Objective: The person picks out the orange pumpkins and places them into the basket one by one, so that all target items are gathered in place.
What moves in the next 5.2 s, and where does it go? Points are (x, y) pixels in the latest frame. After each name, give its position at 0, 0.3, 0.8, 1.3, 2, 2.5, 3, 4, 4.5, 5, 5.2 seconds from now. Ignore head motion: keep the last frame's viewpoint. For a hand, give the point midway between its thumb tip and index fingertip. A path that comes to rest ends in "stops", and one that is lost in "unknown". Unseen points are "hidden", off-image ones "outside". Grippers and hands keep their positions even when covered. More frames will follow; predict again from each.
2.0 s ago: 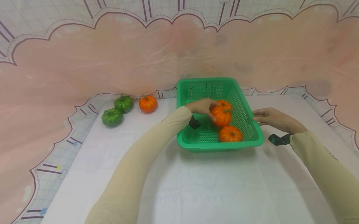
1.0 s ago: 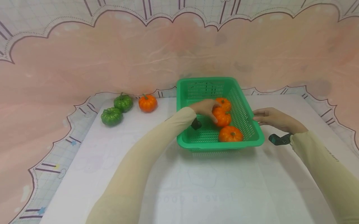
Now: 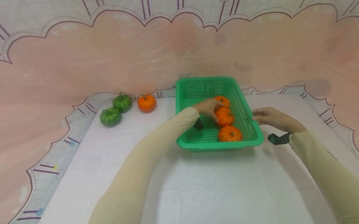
left hand: (218, 114) (219, 114) (220, 114) (219, 114) (218, 114) (219, 113) (220, 111) (213, 106) (206, 99) (196, 91) (194, 89)

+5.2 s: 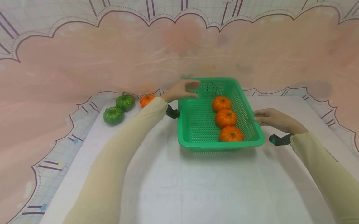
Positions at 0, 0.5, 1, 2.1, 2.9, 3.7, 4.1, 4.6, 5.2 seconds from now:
left hand: (196, 89) (184, 85) (168, 84) (146, 91) (142, 97) (143, 99) (143, 100) stops

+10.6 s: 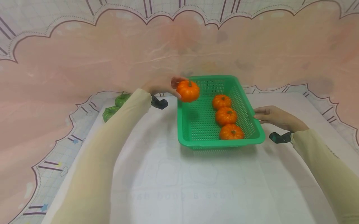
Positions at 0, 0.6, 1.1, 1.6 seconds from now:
small orange pumpkin: (188, 91) (199, 95) (203, 106) (206, 114)
left hand: (182, 90) (193, 94) (198, 103) (202, 110)

